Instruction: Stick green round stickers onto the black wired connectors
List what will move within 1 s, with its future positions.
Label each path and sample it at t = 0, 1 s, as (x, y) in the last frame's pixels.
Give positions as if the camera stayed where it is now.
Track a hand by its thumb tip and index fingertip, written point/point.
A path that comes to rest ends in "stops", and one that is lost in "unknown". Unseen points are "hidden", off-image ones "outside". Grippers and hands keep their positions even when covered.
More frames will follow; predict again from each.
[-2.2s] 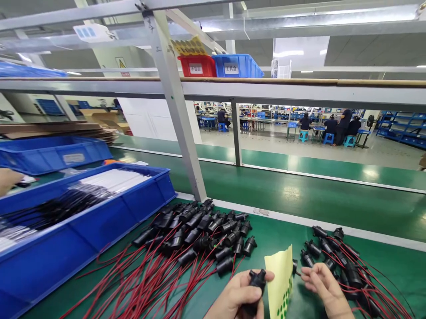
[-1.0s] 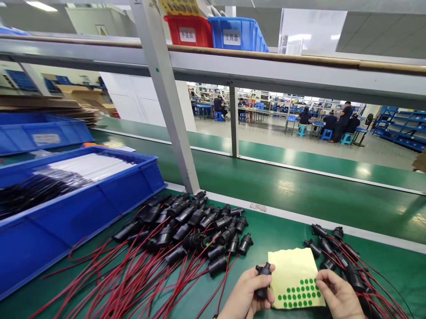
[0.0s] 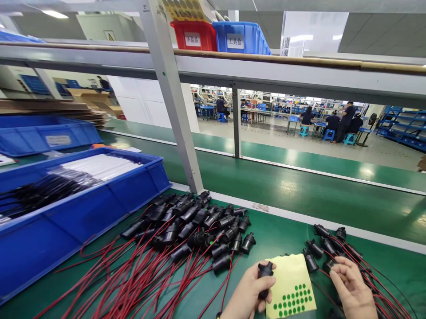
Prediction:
black wired connector: (264, 280) (285, 297)
left hand: (277, 277)/(275, 268) (287, 309)/(290, 278)
right hand: (331, 273)/(330, 273) (317, 287)/(313, 284)

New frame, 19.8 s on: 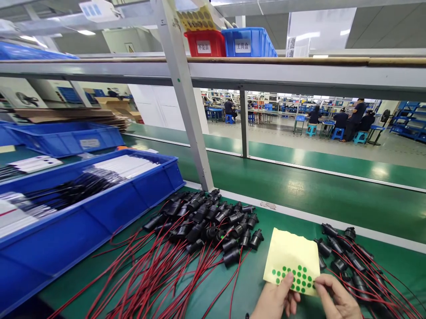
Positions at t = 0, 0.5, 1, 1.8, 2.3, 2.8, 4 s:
yellow sheet of green round stickers: (293, 261) (289, 253) stops
black wired connector: hidden hidden (303, 298) (294, 290) (295, 294) (295, 295) (298, 302)
green round sticker: hidden hidden hidden (308, 284) (302, 296) hidden hidden
left hand: (291, 272)/(297, 289) (293, 266)/(299, 281) (298, 314)/(313, 288) (309, 309)/(297, 288) (307, 308)/(297, 291) (307, 308)/(297, 291) outside/(298, 299)

